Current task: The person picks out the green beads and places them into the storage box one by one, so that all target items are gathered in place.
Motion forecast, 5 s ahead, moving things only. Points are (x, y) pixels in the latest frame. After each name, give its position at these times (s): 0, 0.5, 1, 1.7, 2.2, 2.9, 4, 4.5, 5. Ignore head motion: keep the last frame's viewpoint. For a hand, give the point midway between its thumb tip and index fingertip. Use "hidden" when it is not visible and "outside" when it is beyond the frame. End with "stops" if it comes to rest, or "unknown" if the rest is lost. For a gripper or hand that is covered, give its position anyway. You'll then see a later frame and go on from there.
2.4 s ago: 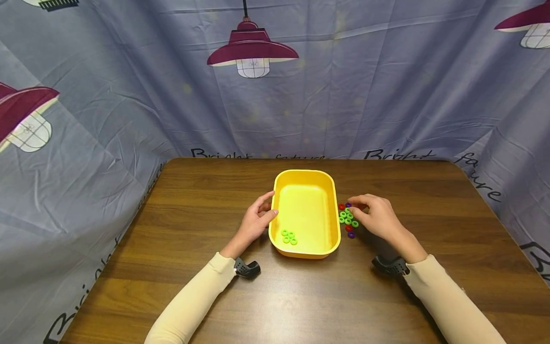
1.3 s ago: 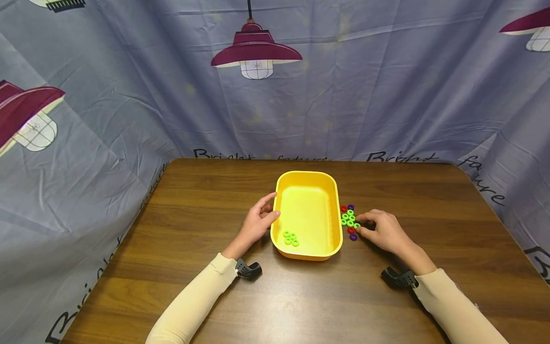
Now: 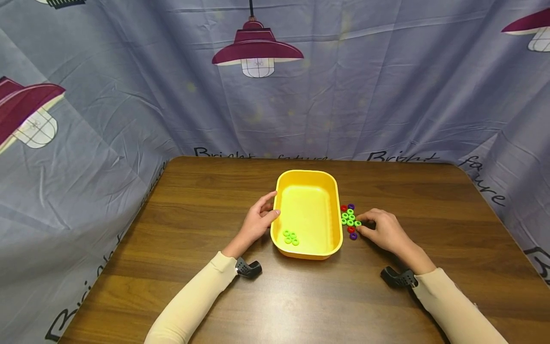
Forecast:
green ring bead: (358, 224) (358, 218) (338, 203) (298, 216) (293, 222) (295, 226) stops
right hand: (363, 226) (363, 219) (343, 204) (303, 218) (298, 224) (300, 229) stops

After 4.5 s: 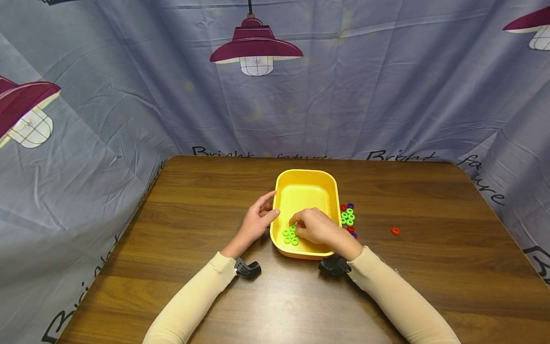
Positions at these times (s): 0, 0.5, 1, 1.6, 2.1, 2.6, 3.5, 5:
green ring bead: (352, 216) (352, 216) (352, 216) (352, 216) (352, 216) (352, 217) (352, 217) (350, 203)
right hand: (300, 229) (300, 229) (308, 211) (356, 205) (361, 216) (360, 217) (359, 219) (356, 205)

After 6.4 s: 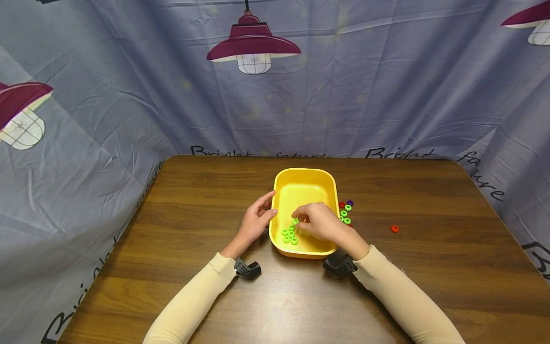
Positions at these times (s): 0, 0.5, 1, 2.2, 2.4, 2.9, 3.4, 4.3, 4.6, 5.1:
right hand: (301, 223) (302, 229) (304, 234) (304, 222) (311, 210) (344, 200) (357, 205) (354, 210) stops

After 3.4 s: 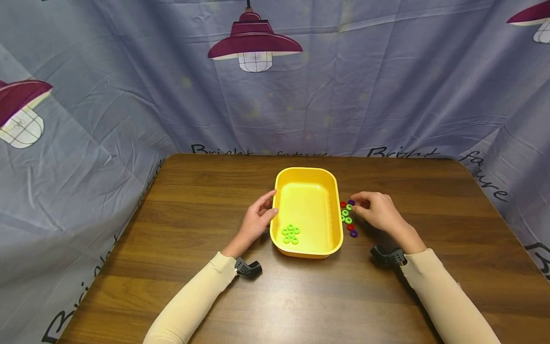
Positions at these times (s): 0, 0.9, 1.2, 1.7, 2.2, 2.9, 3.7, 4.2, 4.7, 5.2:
green ring bead: (349, 207) (349, 208) (349, 208) (349, 207) (350, 202) (321, 199) (296, 218) (297, 224) stops
right hand: (359, 205) (356, 209) (355, 209) (356, 209) (357, 203) (327, 201) (302, 220) (304, 225) stops

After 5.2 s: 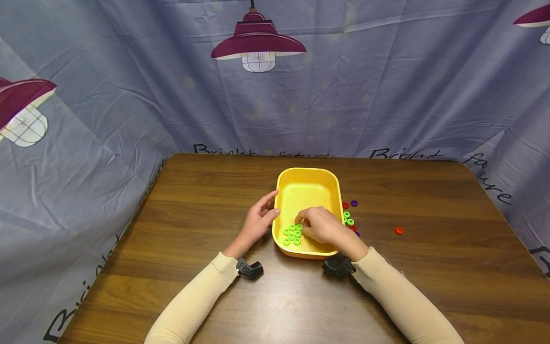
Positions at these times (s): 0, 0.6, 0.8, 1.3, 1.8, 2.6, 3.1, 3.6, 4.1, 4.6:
green ring bead: (351, 221) (351, 221) (351, 221) (351, 221) (351, 221) (350, 220) (350, 219) (350, 218) (353, 215) (346, 200)
right hand: (307, 228) (305, 221) (308, 215) (340, 201) (361, 211) (359, 222) (356, 222) (357, 222) (359, 217) (353, 203)

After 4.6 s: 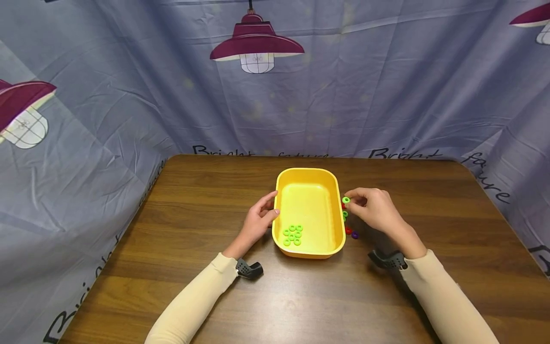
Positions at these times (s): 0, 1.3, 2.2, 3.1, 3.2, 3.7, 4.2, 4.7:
green ring bead: (345, 200) (300, 218) (301, 224) (298, 228) stops
right hand: (352, 203) (306, 220) (308, 225) (307, 228) (306, 228) (306, 214) (339, 193) (354, 207)

